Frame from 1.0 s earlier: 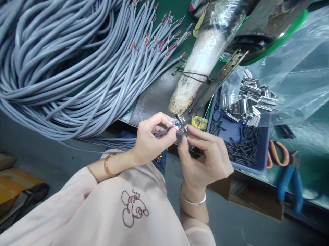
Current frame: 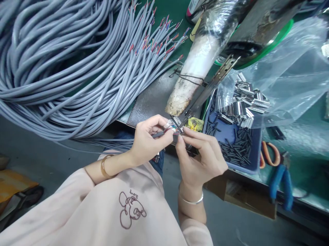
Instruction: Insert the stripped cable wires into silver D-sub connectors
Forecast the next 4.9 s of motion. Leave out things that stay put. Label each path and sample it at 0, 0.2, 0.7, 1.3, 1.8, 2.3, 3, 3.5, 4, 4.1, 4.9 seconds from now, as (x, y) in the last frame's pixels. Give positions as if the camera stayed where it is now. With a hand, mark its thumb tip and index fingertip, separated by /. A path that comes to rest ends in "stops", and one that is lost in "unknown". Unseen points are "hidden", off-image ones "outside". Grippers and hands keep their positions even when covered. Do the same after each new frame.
silver D-sub connector: (177, 124) (178, 125) (176, 125) (175, 124) (174, 125) (179, 142) (180, 153) (173, 146) (160, 150) (165, 145) (172, 141)
gray cable with stripped wires: (158, 135) (159, 134) (157, 135) (156, 134) (156, 135) (157, 138) (150, 151) (152, 148) (139, 149) (143, 149) (150, 147)
thin solder wire: hidden hidden hidden hidden hidden (193, 126) (189, 128) (192, 145) (193, 162) (176, 163) (174, 150)
left hand: (174, 132)/(168, 134) (175, 132)/(168, 134) (174, 134)/(168, 134) (176, 131)/(168, 132) (173, 132)/(169, 135) (180, 147)/(166, 143) (170, 158)/(167, 157) (162, 160)/(160, 151) (147, 158)/(139, 150) (154, 160)/(144, 150) (171, 154)/(162, 150)
right hand: (178, 135)/(179, 138) (179, 135)/(180, 138) (179, 135)/(180, 141) (177, 134)/(179, 140) (175, 135)/(177, 140) (184, 156)/(185, 166) (182, 148)/(185, 155) (203, 160)/(207, 159) (180, 189)/(182, 193) (174, 171)/(176, 179) (174, 153)/(177, 158)

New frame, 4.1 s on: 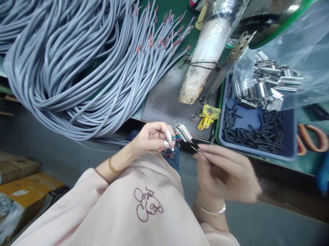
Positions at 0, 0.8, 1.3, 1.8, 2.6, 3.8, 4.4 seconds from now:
silver D-sub connector: (185, 133) (191, 130) (193, 127) (195, 117) (196, 115) (195, 120) (193, 118)
gray cable with stripped wires: (162, 139) (169, 138) (172, 133) (172, 125) (174, 123) (174, 124) (172, 129)
thin solder wire: (197, 151) (194, 140) (218, 104) (222, 99) (223, 98) (222, 99) (219, 102)
left hand: (175, 147)/(163, 141) (191, 142)/(181, 140) (196, 134)/(179, 132) (194, 124)/(181, 123) (192, 121)/(182, 124) (191, 125)/(180, 121) (188, 129)/(183, 129)
right hand: (196, 159)/(200, 167) (194, 143)/(198, 147) (197, 139)/(201, 141) (196, 131)/(199, 133) (195, 127)/(200, 130) (196, 129)/(200, 135) (194, 129)/(197, 133)

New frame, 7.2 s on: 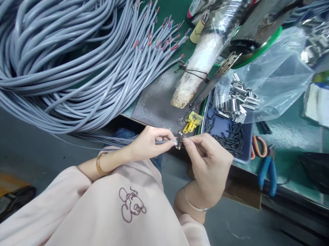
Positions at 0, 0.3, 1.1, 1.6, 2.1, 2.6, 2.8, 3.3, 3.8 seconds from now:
silver D-sub connector: (179, 140) (183, 135) (179, 118) (184, 116) (181, 117) (181, 118) (184, 116) (181, 119) (178, 124)
gray cable with stripped wires: (161, 142) (163, 138) (162, 126) (165, 122) (164, 121) (164, 122) (166, 120) (164, 124) (162, 131)
thin solder wire: hidden hidden (204, 110) (186, 124) (189, 124) (186, 127) (186, 125) (186, 128) (199, 113)
left hand: (176, 145)/(173, 147) (178, 147)/(170, 139) (177, 129)/(166, 128) (180, 126)/(170, 124) (178, 127)/(170, 125) (176, 127)/(170, 124) (179, 125)/(170, 122) (175, 128)/(169, 126) (173, 134)/(169, 133)
right hand: (184, 137)/(185, 147) (197, 140)/(200, 136) (182, 132)/(186, 138) (184, 127)/(185, 132) (194, 128)/(193, 126) (182, 131)/(186, 134) (183, 128)/(185, 131) (180, 130)/(183, 135) (180, 132)/(182, 136)

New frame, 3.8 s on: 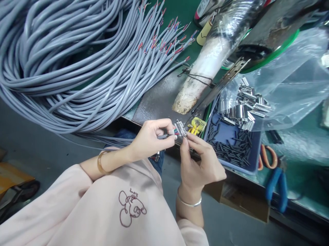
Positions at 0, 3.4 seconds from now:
silver D-sub connector: (180, 130) (145, 161)
gray cable with stripped wires: (162, 137) (113, 158)
left hand: (174, 139)/(170, 138) (124, 98)/(123, 81)
right hand: (182, 138)/(184, 143) (201, 169)/(196, 160)

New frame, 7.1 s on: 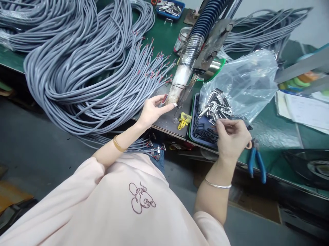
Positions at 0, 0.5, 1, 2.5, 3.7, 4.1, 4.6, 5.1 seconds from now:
thin solder wire: hidden hidden hidden (194, 116) (193, 117) (190, 115) (189, 110) (191, 109)
silver D-sub connector: hidden hidden (222, 129) (185, 127) (186, 127) (180, 123) (178, 121) (178, 117)
gray cable with stripped wires: (157, 105) (157, 106) (157, 119) (168, 132) (162, 128) (162, 124) (162, 122) (162, 121)
left hand: (178, 104)/(172, 98) (177, 108)/(172, 101) (166, 121)/(161, 120) (174, 136)/(172, 131) (174, 130)/(166, 129) (173, 125)/(165, 123) (173, 122)/(167, 121) (174, 120)/(167, 119)

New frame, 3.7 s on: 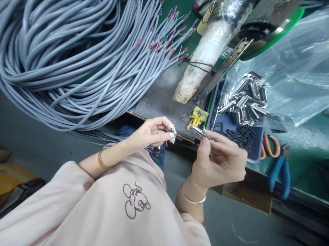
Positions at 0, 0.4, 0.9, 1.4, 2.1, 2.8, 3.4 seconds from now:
thin solder wire: (214, 120) (209, 115) (208, 107) (212, 106) (208, 105) (211, 106) (213, 118)
silver D-sub connector: (200, 133) (191, 125) (189, 121) (190, 117) (187, 119) (186, 121) (183, 132)
gray cable with stripped wires: (164, 132) (165, 125) (165, 122) (166, 121) (164, 123) (164, 123) (167, 129)
left hand: (183, 139)/(170, 132) (181, 129)/(170, 124) (181, 123)/(172, 121) (183, 121)/(173, 118) (181, 123)/(172, 121) (179, 125)/(171, 123) (185, 136)/(175, 129)
right hand: (202, 136)/(205, 139) (187, 136)/(189, 138) (185, 130)/(186, 133) (186, 125)/(186, 128) (184, 126)/(185, 129) (183, 128)/(185, 131) (188, 133)/(191, 136)

